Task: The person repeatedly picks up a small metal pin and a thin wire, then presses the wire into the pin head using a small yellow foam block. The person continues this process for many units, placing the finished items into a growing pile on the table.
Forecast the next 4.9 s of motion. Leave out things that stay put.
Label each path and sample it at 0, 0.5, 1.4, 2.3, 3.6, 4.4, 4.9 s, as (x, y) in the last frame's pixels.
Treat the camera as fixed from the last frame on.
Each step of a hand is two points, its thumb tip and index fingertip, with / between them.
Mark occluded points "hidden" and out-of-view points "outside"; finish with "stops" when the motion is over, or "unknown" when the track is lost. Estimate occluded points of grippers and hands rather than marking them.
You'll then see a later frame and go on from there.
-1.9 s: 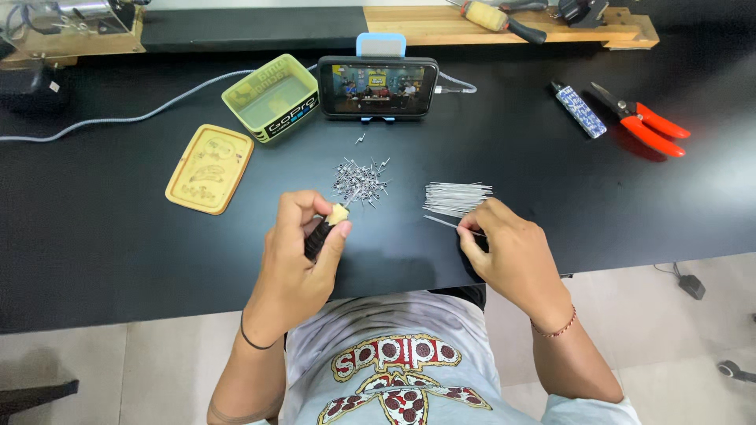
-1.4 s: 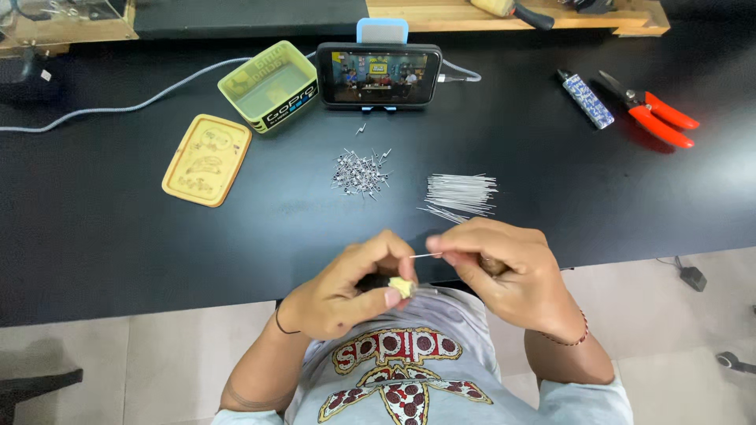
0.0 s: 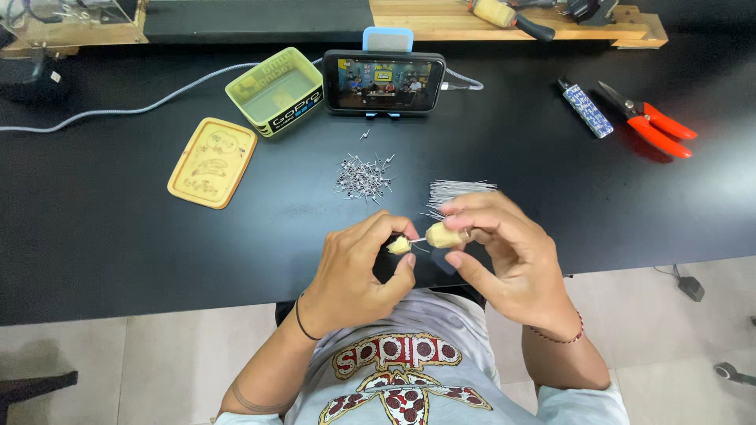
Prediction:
black-handled tool with yellow tip: (392, 249) (401, 251) (405, 242) (403, 236) (395, 286) (389, 253) (392, 247)
wooden tool with yellow foam-like head: (446, 236) (440, 242) (435, 235) (436, 230) hidden (479, 273) (446, 235)
thin metal wire: (421, 247) (422, 270) (417, 248) (417, 231) hidden hidden hidden
thin metal wire: hidden hidden hidden hidden (427, 275) (414, 252) (419, 247)
left hand: (412, 255)/(414, 239) (417, 258)/(419, 239) (407, 248)/(422, 232) (406, 242)/(405, 227) (410, 298)/(411, 282) (406, 261)/(413, 247) (410, 256)/(413, 238)
right hand: (448, 253)/(448, 221) (439, 248)/(445, 235) (441, 245)/(441, 232) (437, 231)/(438, 217) (448, 245)/(430, 263) (436, 265)/(418, 263) (446, 250)/(448, 225)

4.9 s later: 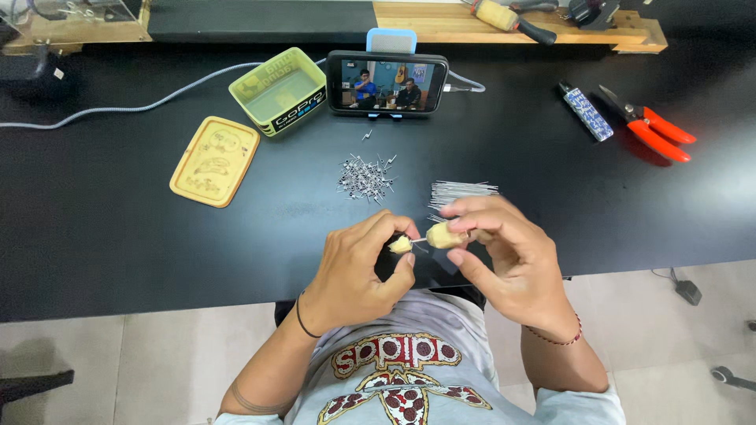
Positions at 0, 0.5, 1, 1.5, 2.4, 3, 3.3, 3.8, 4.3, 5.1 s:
black-handled tool with yellow tip: (393, 248) (403, 253) (408, 245) (404, 242) (405, 238) (342, 189) (348, 207) (400, 285) (400, 268) (399, 246)
wooden tool with yellow foam-like head: (448, 236) (441, 245) (439, 240) (437, 237) (440, 231) hidden hidden hidden (488, 272) (453, 236)
thin metal wire: (421, 248) (424, 273) (422, 262) (418, 251) (421, 233) hidden hidden hidden hidden hidden
thin metal wire: hidden hidden hidden hidden hidden (457, 224) (454, 222) (430, 276) (426, 264) (425, 247)
left hand: (412, 257)/(415, 239) (421, 261)/(422, 243) (412, 254)/(423, 232) (409, 251)/(420, 227) (406, 250)/(406, 234) (331, 206)/(331, 190) (359, 211)/(349, 198) (417, 295)/(419, 282) (413, 279)/(421, 259) (416, 256)/(419, 240)
right hand: (448, 251)/(450, 226) (441, 252)/(448, 240) (446, 248)/(450, 228) (443, 241)/(444, 227) (439, 237)/(437, 219) (457, 233)/(455, 223) (466, 224)/(465, 226) (451, 256)/(435, 268) (452, 256)/(433, 263) (455, 249)/(455, 218)

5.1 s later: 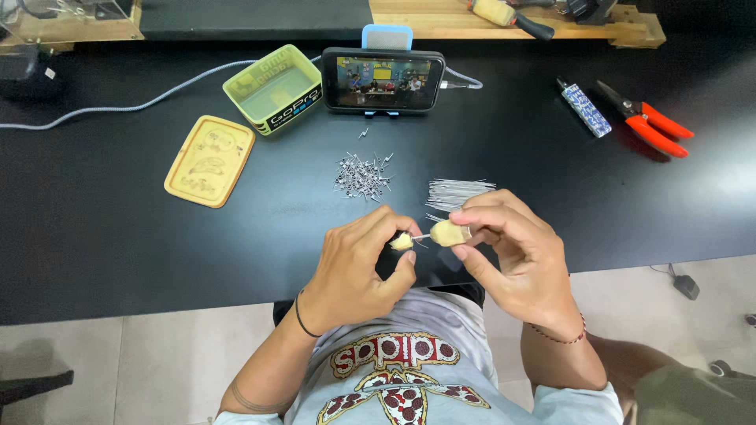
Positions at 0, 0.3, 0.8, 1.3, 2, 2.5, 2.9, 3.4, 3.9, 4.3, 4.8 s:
black-handled tool with yellow tip: (396, 244) (400, 248) (415, 247) (416, 242) (406, 233) (398, 225) (346, 189) (398, 281) (402, 284) (397, 256) (396, 247)
wooden tool with yellow foam-like head: (450, 234) (436, 240) (447, 243) (443, 235) (439, 228) (458, 213) hidden hidden hidden (484, 274) (454, 234)
thin metal wire: (422, 244) (421, 251) (423, 221) (425, 240) (420, 231) (419, 219) hidden hidden hidden hidden hidden
thin metal wire: hidden hidden hidden hidden hidden hidden (448, 219) (431, 277) (428, 280) (422, 257) (423, 249)
left hand: (413, 254)/(415, 238) (418, 253)/(419, 240) (412, 251)/(438, 231) (412, 247)/(437, 226) (412, 236)/(415, 219) (399, 244)/(403, 212) (339, 204)/(343, 178) (412, 294)/(420, 278) (417, 293)/(422, 280) (414, 265)/(420, 249) (409, 253)/(416, 239)
right hand: (452, 246)/(452, 215) (442, 243)/(437, 234) (455, 212)/(456, 258) (452, 204)/(447, 242) (446, 228)/(447, 219) (467, 214)/(452, 203) (467, 229)/(467, 228) (453, 253)/(436, 263) (453, 258)/(435, 270) (442, 268)/(428, 269) (455, 248)/(460, 224)

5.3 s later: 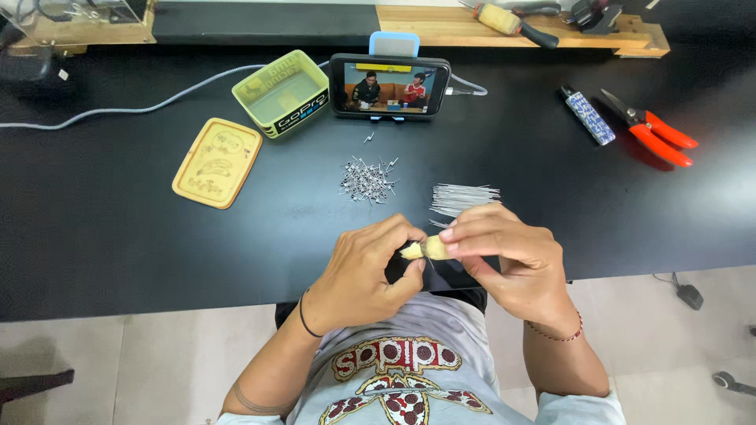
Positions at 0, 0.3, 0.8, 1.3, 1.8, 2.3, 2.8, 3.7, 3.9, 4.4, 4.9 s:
black-handled tool with yellow tip: (404, 254) (406, 254) (407, 248) (408, 244) (410, 240) (401, 245) (412, 247) (345, 188) (348, 200) (348, 240) (406, 292)
wooden tool with yellow foam-like head: (441, 248) (445, 248) (441, 243) (440, 241) (442, 237) (446, 235) (445, 244) hidden hidden (504, 244) (498, 256)
thin metal wire: (429, 261) (425, 272) (422, 264) (422, 246) (424, 238) (419, 237) (427, 242) hidden hidden hidden hidden
thin metal wire: hidden hidden hidden hidden hidden hidden hidden (459, 228) (452, 225) (454, 220) (429, 300)
left hand: (421, 262)/(425, 249) (415, 264)/(420, 240) (414, 257)/(426, 231) (415, 254)/(423, 232) (416, 248)/(420, 232) (407, 259)/(406, 230) (413, 255)/(413, 243) (365, 221)/(335, 176) (381, 218)/(349, 187) (370, 242)/(354, 219) (421, 302)/(428, 290)
right hand: (452, 252)/(447, 252) (449, 255)/(453, 239) (447, 250)/(448, 234) (446, 242)/(449, 237) (450, 234)/(446, 235) (451, 241)/(449, 221) (453, 218)/(456, 260) (469, 237)/(470, 230) (469, 231)/(469, 233) (477, 235)/(473, 231) (460, 263)/(439, 278)

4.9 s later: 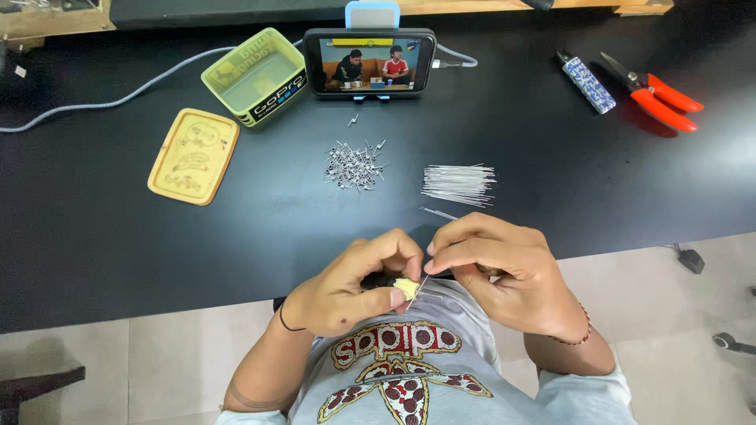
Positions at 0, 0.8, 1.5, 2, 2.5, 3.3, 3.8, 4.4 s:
black-handled tool with yellow tip: (392, 284) (383, 247) (388, 241) (408, 244) (411, 236) (398, 224) (381, 216) (331, 201)
wooden tool with yellow foam-like head: (490, 239) (474, 267) (427, 231) (442, 238) (441, 230) (431, 216) (455, 202) hidden
thin metal wire: (417, 292) (407, 244) (413, 242) (424, 238) (422, 233) (413, 220) (405, 208) hidden
left hand: (408, 294)/(416, 280) (403, 252)/(407, 236) (410, 245)/(412, 231) (412, 252)/(430, 225) (411, 242)/(432, 223) (403, 230)/(404, 216) (393, 230)/(381, 198) (372, 216)/(332, 186)
right hand: (448, 251)/(426, 269) (430, 269)/(414, 266) (435, 238)/(432, 216) (447, 206)/(460, 254) (449, 199)/(449, 243) (440, 217)/(441, 207) (460, 204)/(443, 185) (461, 217)/(462, 218)

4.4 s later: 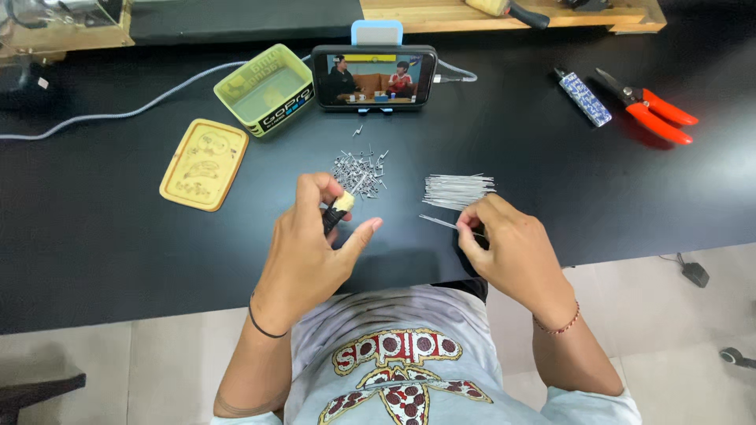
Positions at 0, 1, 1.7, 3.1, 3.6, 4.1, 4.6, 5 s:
black-handled tool with yellow tip: (337, 211) (366, 267) (391, 292) (397, 255) (399, 259) (410, 256) (407, 250) (400, 240)
wooden tool with yellow foam-like head: hidden (508, 253) hidden (442, 244) (429, 252) (440, 247) (436, 243) (434, 235)
thin metal wire: (443, 222) (438, 239) (418, 293) (419, 254) (420, 263) (420, 226) (417, 228) (415, 247)
left hand: (376, 226)/(338, 197) (386, 281)/(386, 248) (408, 301)/(416, 289) (416, 261)/(416, 246) (416, 265)/(418, 252) (415, 268)/(420, 241) (410, 258)/(416, 239) (405, 251)/(407, 234)
right hand: (462, 227)/(464, 229) (469, 246)/(452, 227) (443, 260)/(428, 280) (440, 259)/(451, 217) (444, 252)/(434, 267) (448, 227)/(458, 261) (443, 228)/(449, 249) (439, 238)/(438, 227)

